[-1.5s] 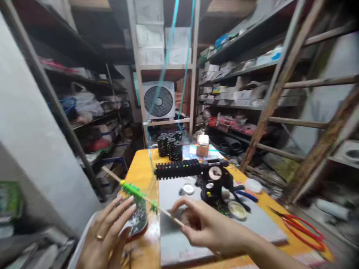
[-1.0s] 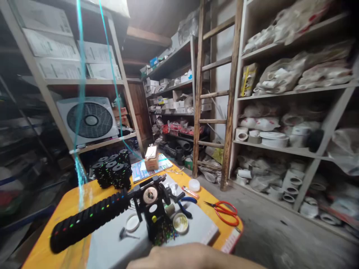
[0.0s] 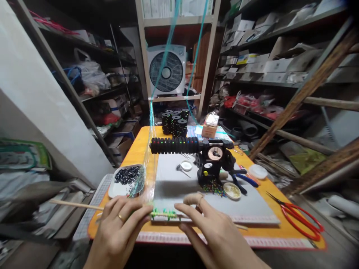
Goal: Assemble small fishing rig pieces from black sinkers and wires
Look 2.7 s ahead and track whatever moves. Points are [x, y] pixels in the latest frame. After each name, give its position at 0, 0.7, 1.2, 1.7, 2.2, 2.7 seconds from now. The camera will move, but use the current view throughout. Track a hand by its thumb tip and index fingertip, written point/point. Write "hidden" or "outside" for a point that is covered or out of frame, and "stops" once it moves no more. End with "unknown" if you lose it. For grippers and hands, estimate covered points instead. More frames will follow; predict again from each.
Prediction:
wooden skewer with green and yellow loops: [143, 214] [134, 217] [131, 217] [131, 217] [135, 217] [133, 214]
bunch of green rig loops: [165, 214] [156, 218] [151, 219] [149, 219] [152, 219] [160, 220]
left hand: [142, 213]/[152, 210] [132, 216]/[143, 213] [131, 216]/[141, 214] [130, 217]/[140, 214] [129, 216]/[140, 212] [149, 216]/[158, 215]
right hand: [187, 224]/[175, 212] [174, 227]/[165, 212] [171, 230]/[160, 220] [171, 231]/[158, 220] [171, 230]/[163, 221] [173, 223]/[159, 217]

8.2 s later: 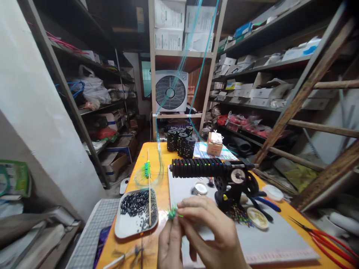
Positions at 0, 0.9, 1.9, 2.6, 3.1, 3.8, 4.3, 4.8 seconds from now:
bunch of green rig loops: [172, 213] [159, 172] [168, 208] [143, 202] [161, 204] [157, 203] [161, 205] [170, 211]
left hand: [173, 219]/[174, 213] [162, 169]/[172, 173] [171, 212]/[169, 207] [150, 201]/[164, 200] [171, 203]/[177, 204] [163, 200]/[175, 196] [170, 206]/[182, 207] [177, 208]/[179, 203]
right hand: [186, 219]/[180, 220] [178, 171]/[184, 176] [178, 198]/[173, 202] [180, 171]/[184, 173] [184, 195]/[177, 193] [187, 171]/[189, 172] [192, 191]/[187, 188] [186, 197]/[181, 200]

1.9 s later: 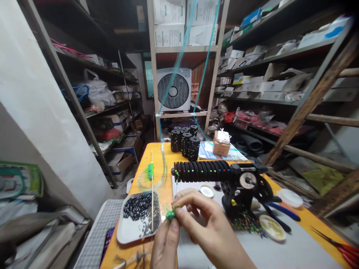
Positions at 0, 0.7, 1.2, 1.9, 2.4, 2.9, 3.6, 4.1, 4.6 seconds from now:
bunch of green rig loops: [170, 214] [142, 210] [161, 212] [156, 212] [160, 214] [171, 219] [162, 217] hidden hidden
green loop with wire: hidden hidden hidden hidden hidden [181, 207] [190, 175] stops
left hand: [172, 221]/[171, 213] [149, 208]/[164, 208] [171, 211]/[179, 211] [162, 209]/[176, 202] [170, 215]/[183, 216] [179, 217]/[181, 210] [172, 214]/[187, 211] unknown
right hand: [178, 207]/[173, 212] [182, 176]/[185, 178] [185, 204]/[178, 202] [189, 176]/[191, 177] [194, 199]/[189, 195] [188, 207]/[182, 209] [198, 199]/[195, 202] [189, 221]/[185, 225] [192, 215]/[186, 217]

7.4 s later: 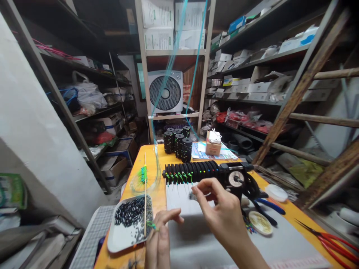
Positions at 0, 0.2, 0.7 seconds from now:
bunch of green rig loops: [153, 226] [168, 221] hidden
left hand: [164, 221]/[180, 214] [177, 219]/[192, 214] [193, 222]/[199, 210]
right hand: [195, 188]/[197, 193] [200, 206]/[193, 203] [193, 213]/[189, 217]

